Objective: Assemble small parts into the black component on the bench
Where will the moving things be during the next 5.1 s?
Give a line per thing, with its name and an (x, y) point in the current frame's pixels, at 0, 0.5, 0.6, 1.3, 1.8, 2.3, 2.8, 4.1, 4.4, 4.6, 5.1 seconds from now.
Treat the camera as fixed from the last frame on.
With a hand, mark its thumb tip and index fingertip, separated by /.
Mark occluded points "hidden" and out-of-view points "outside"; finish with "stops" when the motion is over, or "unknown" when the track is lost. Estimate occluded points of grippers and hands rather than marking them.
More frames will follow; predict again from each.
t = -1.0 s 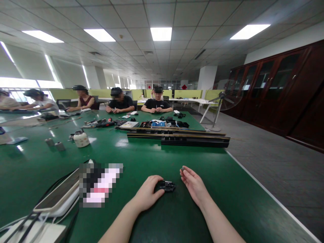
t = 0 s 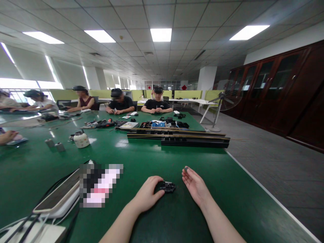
small silver metal part: (186, 168) (186, 167) (186, 168) (187, 168) (186, 168) (186, 168) (184, 168) (167, 188) stops
right hand: (187, 170)/(187, 167) (188, 170)/(187, 167) (187, 170)/(187, 167) (188, 169)/(188, 167) (187, 170)/(187, 168) (187, 170)/(187, 168) (186, 170)/(186, 167) (168, 194)/(166, 188) (170, 196)/(166, 185) (171, 185)/(171, 179) (184, 171)/(184, 170)

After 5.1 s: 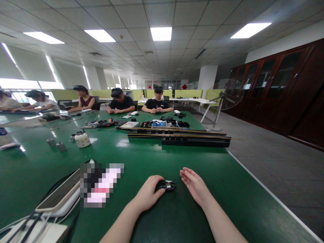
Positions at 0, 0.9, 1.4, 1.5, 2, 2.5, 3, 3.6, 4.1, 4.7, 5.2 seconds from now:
right hand: (185, 170)/(185, 169) (186, 171)/(186, 169) (186, 171)/(186, 169) (186, 171)/(186, 169) (186, 171)/(186, 169) (186, 171)/(186, 169) (186, 171)/(186, 169) (185, 171)/(185, 169) (185, 171)/(185, 169) (176, 175)/(177, 174) (169, 193)/(167, 188)

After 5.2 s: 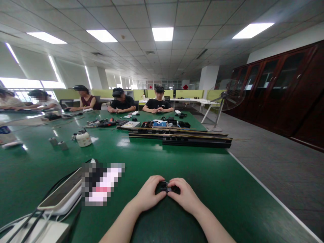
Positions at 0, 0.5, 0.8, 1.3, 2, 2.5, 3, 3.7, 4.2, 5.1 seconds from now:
small silver metal part: (169, 189) (170, 187) (169, 184) (172, 181) (176, 177) (178, 174) (180, 173) (183, 171) (185, 170) (188, 168)
right hand: (169, 194)/(167, 188) (170, 191)/(168, 187) (172, 186)/(170, 181) (173, 183)/(172, 179) (175, 180)/(175, 176) (178, 176)/(178, 171) (181, 174)/(180, 170) (185, 171)/(183, 169) (187, 170)/(186, 169) (191, 168)/(189, 168)

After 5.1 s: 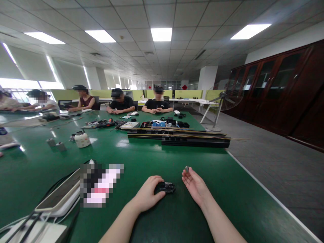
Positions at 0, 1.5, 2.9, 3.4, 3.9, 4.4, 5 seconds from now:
small silver metal part: (187, 168) (187, 168) (184, 169) (175, 174) (167, 184) (168, 189) (168, 188)
right hand: (189, 168)/(187, 168) (189, 169)/(188, 168) (186, 170)/(185, 169) (175, 177)/(175, 173) (169, 189)/(167, 184) (169, 194)/(167, 188) (173, 178)/(172, 178)

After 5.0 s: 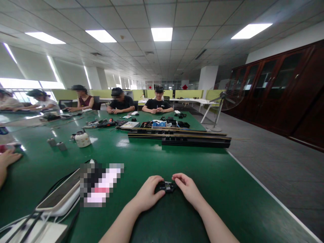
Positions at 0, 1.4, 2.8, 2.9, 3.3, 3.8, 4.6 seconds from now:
right hand: (174, 178)/(172, 178) (180, 174)/(179, 172) stops

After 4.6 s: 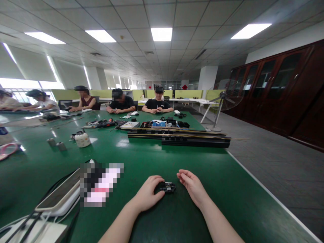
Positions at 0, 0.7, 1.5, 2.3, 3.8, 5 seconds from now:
small silver metal part: (168, 188) (168, 188) (168, 189) (168, 189) (168, 189) (176, 174)
right hand: (181, 173)/(180, 172) (181, 173)/(180, 172) (180, 173)/(179, 172) (178, 175)/(176, 174) (169, 194)/(166, 189) (176, 176)/(176, 172)

